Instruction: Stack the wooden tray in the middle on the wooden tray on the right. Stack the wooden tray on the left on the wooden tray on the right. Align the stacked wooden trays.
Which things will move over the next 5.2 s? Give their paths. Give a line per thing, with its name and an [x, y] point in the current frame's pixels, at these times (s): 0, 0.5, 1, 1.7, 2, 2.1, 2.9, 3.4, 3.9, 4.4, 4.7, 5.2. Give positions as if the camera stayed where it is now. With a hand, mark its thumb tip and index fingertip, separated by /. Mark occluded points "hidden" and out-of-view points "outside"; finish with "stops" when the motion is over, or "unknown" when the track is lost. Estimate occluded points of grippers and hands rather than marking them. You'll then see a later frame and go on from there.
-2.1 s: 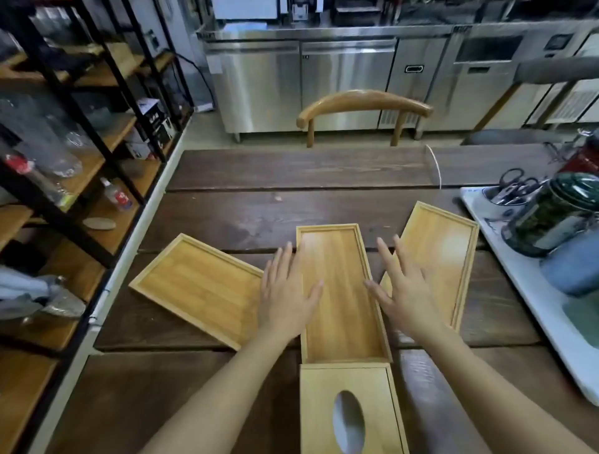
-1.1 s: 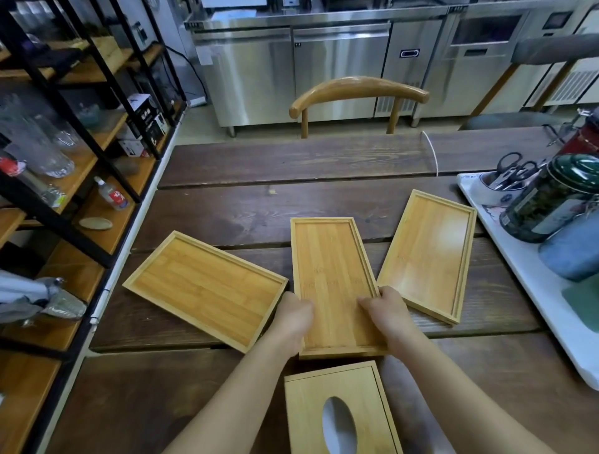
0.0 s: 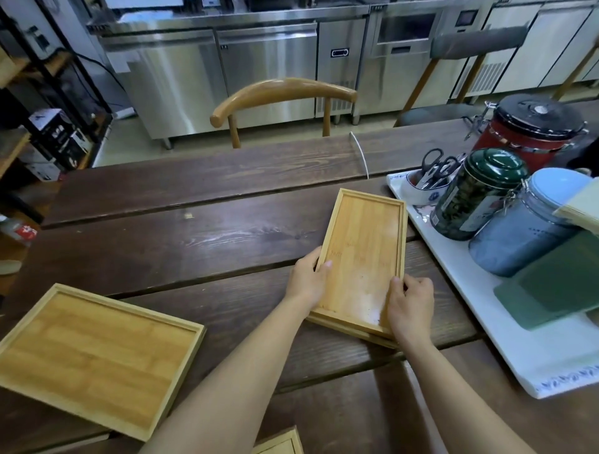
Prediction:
rectangular wooden tray: [362, 259] [362, 262] [363, 266] [363, 266] [363, 266] [363, 266] [363, 266] [355, 329] stops
rectangular wooden tray: [96, 357] [96, 357] [96, 357] [107, 359] [139, 310] [184, 278] [366, 253] [364, 253] [365, 255] stops
rectangular wooden tray: [351, 331] [351, 331] [351, 331] [351, 331] [351, 331] [351, 331] [351, 331] [351, 331] [352, 356] [354, 359] [349, 359] [351, 366]
left hand: [328, 259]/[335, 250] [324, 262]/[314, 249] [114, 342]/[67, 334] [88, 402]/[89, 398] [94, 343]/[116, 337] [136, 304]/[156, 300] [332, 256]/[335, 245] [330, 264]/[329, 248] [342, 278]/[325, 253] [330, 325]/[318, 257] [328, 323]/[315, 259] [338, 316]/[315, 260]
right hand: [397, 275]/[391, 294] [401, 274]/[410, 272] [222, 300]/[233, 272] [158, 339]/[180, 332] [180, 300]/[197, 313] [222, 277]/[235, 287] [402, 268]/[397, 286] [398, 270]/[396, 263] [400, 268]/[399, 258] [370, 340]/[394, 282] [372, 339]/[391, 289] [374, 334]/[393, 285]

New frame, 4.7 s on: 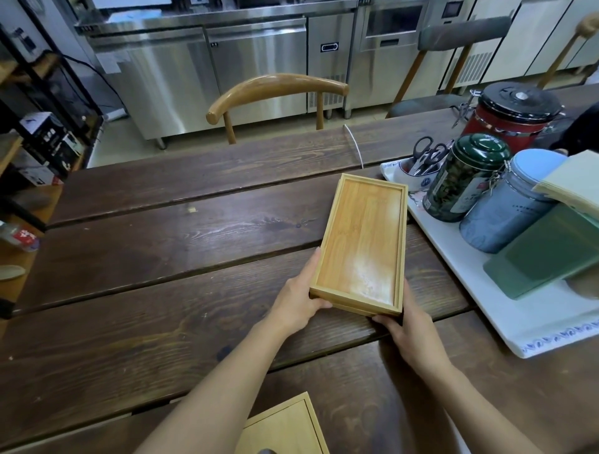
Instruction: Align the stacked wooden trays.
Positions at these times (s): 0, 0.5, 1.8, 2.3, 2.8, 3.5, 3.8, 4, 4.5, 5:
rectangular wooden tray: [356, 307] [356, 306] [355, 307] [370, 308] [405, 310] [429, 321] [433, 323] [434, 322] [437, 315] [436, 316]
rectangular wooden tray: [363, 241] [363, 241] [364, 238] [373, 238] [396, 240] [412, 248] stops
rectangular wooden tray: [355, 312] [355, 311] [354, 312] [370, 313] [405, 313] [426, 324] [431, 324] [432, 324] [437, 318] [436, 320]
left hand: [331, 303]/[316, 244] [340, 295]/[316, 245] [329, 247]/[331, 246] [335, 251]/[341, 238] [362, 258]/[359, 243] [387, 265]/[369, 250] [369, 220]/[358, 217] [370, 218]/[352, 212] [372, 222]/[350, 213] [375, 242]/[352, 225]
right hand: [372, 315]/[388, 268] [374, 308]/[390, 264] [403, 275]/[400, 266] [407, 255]/[402, 247] [436, 249]/[421, 246] [444, 254]/[440, 254] [432, 236]/[425, 231] [424, 220]/[418, 215] [424, 223]/[418, 213] [434, 231]/[421, 219]

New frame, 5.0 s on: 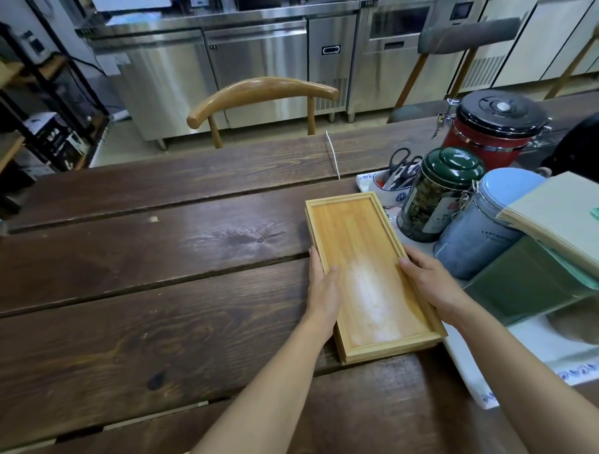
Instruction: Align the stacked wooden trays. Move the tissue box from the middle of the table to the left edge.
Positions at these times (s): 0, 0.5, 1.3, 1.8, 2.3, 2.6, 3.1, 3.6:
rectangular wooden tray: [391, 352] [390, 353] [387, 374] [387, 374] hidden hidden hidden hidden
rectangular wooden tray: [369, 272] [368, 271] [363, 290] [363, 290] hidden hidden hidden hidden
rectangular wooden tray: [390, 357] [389, 357] [388, 377] [388, 377] hidden hidden hidden hidden
left hand: [333, 263]/[313, 242] [348, 287]/[325, 265] outside/[120, 425] outside outside unknown
right hand: [398, 254]/[386, 240] [399, 279]/[393, 264] [210, 445]/[231, 377] outside outside outside unknown

